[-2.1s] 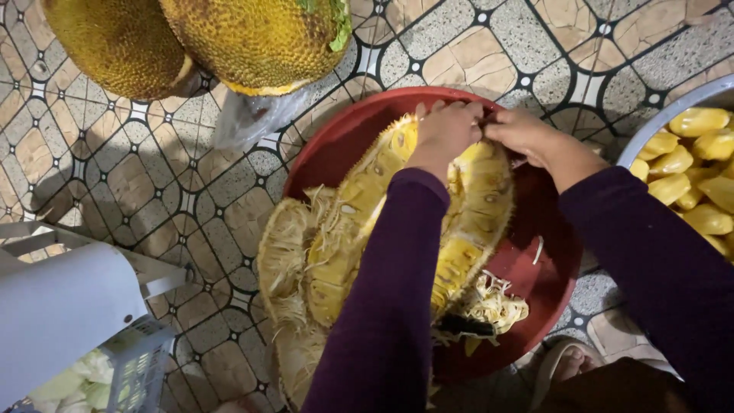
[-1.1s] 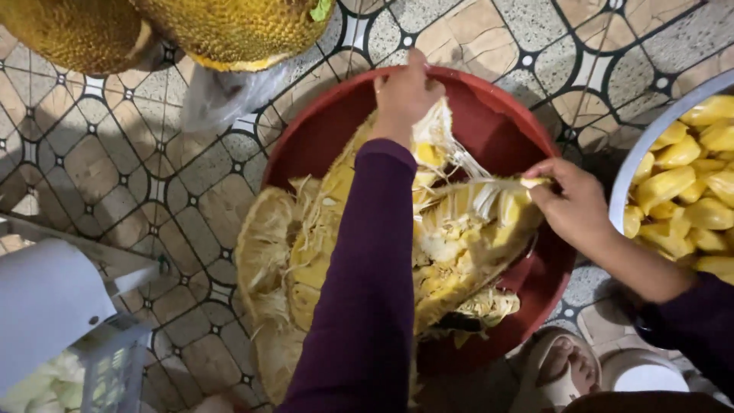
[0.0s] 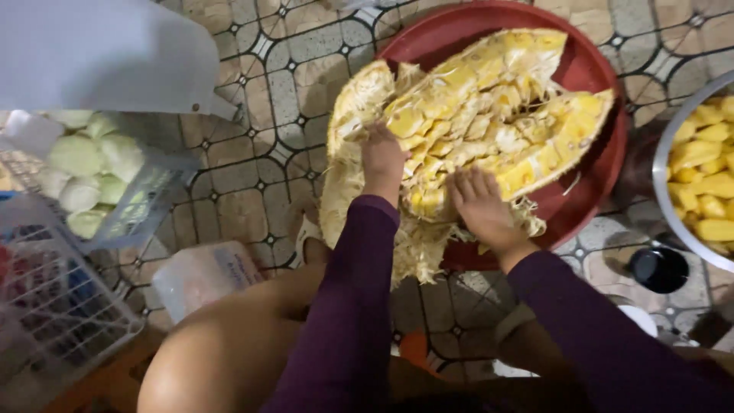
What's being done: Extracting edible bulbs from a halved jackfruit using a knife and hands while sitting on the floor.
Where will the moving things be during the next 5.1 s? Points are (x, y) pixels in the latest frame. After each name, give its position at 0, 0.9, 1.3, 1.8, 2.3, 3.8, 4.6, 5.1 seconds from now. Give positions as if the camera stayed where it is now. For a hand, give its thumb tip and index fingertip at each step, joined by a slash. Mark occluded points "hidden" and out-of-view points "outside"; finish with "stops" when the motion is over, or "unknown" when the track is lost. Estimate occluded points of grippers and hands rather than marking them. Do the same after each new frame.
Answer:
large cut jackfruit section: (487, 124) (492, 115) (508, 113) (508, 107) (512, 107) (514, 106) outside outside
cluster of jackfruit bulbs: hidden hidden hidden hidden (397, 105) (346, 100) (495, 260) (467, 272)
left hand: (411, 152)/(378, 122) (410, 130)/(384, 134) (419, 117)/(405, 115) (421, 111)/(399, 107) (408, 82)/(378, 82) (361, 77)/(354, 80) (508, 315)/(478, 234) (453, 263)/(462, 216)
right hand: (461, 202)/(450, 182) (466, 199)/(458, 189) (469, 192)/(467, 186) (467, 197)/(467, 187) (468, 201)/(463, 190) (468, 204)/(464, 187) (475, 304)/(496, 232) (478, 295)/(488, 233)

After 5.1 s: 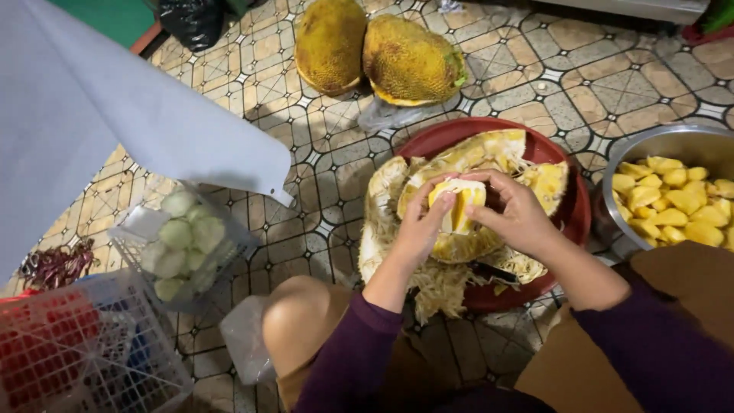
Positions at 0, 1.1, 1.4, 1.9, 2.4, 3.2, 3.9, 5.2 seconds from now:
cluster of jackfruit bulbs: (458, 202) (459, 222) (454, 199) (451, 198) (459, 198) (459, 197) (472, 189) (445, 207)
left hand: (448, 194)/(450, 174) (464, 196)/(464, 198) (445, 178)/(449, 186) (461, 193)/(447, 186) (471, 210)/(456, 176) (471, 213)/(444, 183) (463, 201)/(467, 196) (432, 185)/(449, 186)
right hand: (465, 212)/(464, 176) (481, 207)/(489, 216) (478, 197)/(472, 203) (474, 203)/(480, 216) (488, 193)/(490, 207) (480, 208)/(466, 177) (496, 188)/(488, 168) (456, 227)/(452, 186)

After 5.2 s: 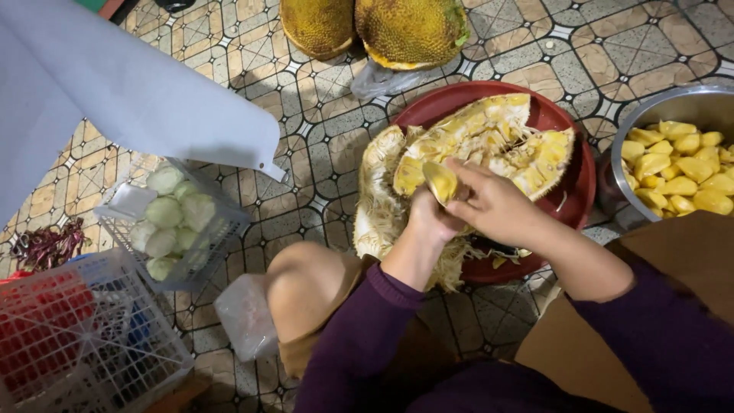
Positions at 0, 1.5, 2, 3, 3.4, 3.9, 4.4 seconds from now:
cluster of jackfruit bulbs: (442, 186) (447, 196) (445, 180) (446, 176) (447, 177) (446, 174) (459, 195)
yellow jackfruit bulb: hidden (473, 139) (454, 165) (448, 162) (446, 159) (456, 163) (471, 183)
left hand: (428, 162)/(446, 163) (434, 154)/(458, 164) (455, 174)/(446, 164) (466, 170)/(446, 155) (466, 171)/(449, 147) (468, 182)/(447, 155) (474, 194)/(462, 167)
right hand: (452, 207)/(449, 163) (504, 149)/(496, 144) (487, 175)/(474, 181) (482, 181)/(470, 160) (479, 168)/(479, 160) (473, 191)/(474, 186) (505, 161)/(494, 161)

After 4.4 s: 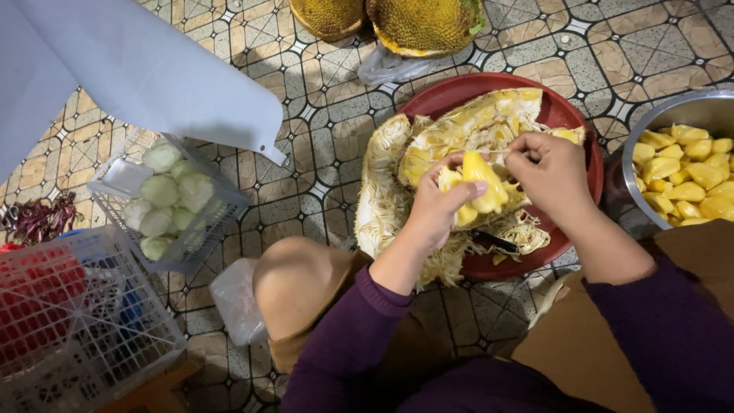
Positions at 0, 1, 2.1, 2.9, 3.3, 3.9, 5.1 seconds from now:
cluster of jackfruit bulbs: (470, 189) (492, 195) (478, 183) (471, 163) (459, 169) stops
yellow jackfruit bulb: (484, 178) (582, 157) hidden hidden hidden hidden hidden
left hand: (487, 189)/(474, 161) (484, 169)/(494, 179) (460, 159)/(473, 166) (474, 166)/(463, 136) (455, 153)/(447, 143) (483, 159)/(465, 140) (477, 155)/(467, 148)
right hand: (518, 158)/(508, 157) (605, 159)/(598, 147) (479, 185)/(470, 158) (486, 158)/(493, 157) (499, 150)/(499, 146) (490, 167)/(491, 171) (492, 178)/(486, 172)

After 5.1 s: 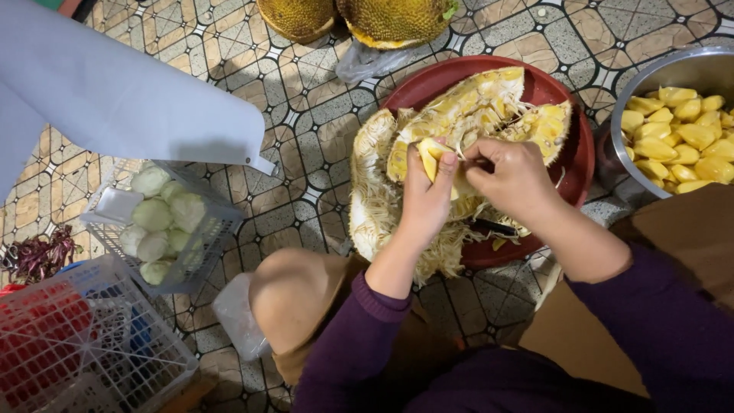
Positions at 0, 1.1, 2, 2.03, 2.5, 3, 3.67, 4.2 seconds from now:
cluster of jackfruit bulbs: (439, 164) (435, 167) (434, 167) (433, 164) (440, 168) (452, 204) (465, 207) (445, 180)
left hand: (453, 151)/(444, 144) (415, 147)/(426, 139) (431, 153)/(426, 148) (432, 153)/(424, 146) (462, 163)/(436, 150) (457, 170)/(481, 185) (467, 168)/(488, 196) (435, 154)/(453, 165)
right hand: (474, 170)/(466, 166) (464, 179)/(461, 180) (480, 159)/(463, 152) (475, 165)/(461, 154) (454, 171)/(457, 163) (522, 138)/(526, 134) (493, 127)/(492, 119) (488, 151)/(473, 133)

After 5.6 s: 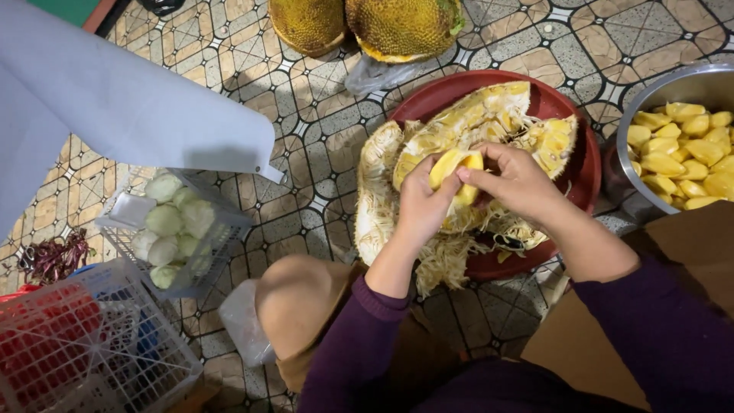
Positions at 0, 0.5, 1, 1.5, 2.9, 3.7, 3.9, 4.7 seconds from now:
cluster of jackfruit bulbs: (454, 173) (405, 159) (417, 158) (430, 161) (451, 168) (440, 169) (431, 161) (445, 165)
yellow jackfruit bulb: hidden (453, 207) (459, 200) (470, 190) hidden hidden hidden hidden
left hand: (463, 174)/(457, 158) (422, 143)/(428, 154) (443, 151)/(434, 151) (446, 166)/(441, 149) (437, 149)/(446, 135) (444, 159)/(446, 144) (434, 155)/(426, 140) (458, 171)/(447, 153)
right hand: (465, 174)/(465, 167) (452, 206)/(447, 181) (476, 178)/(459, 176) (483, 148)/(465, 170) (459, 191)/(472, 169) (478, 181)/(468, 186) (462, 180)/(458, 173) (480, 173)/(468, 174)

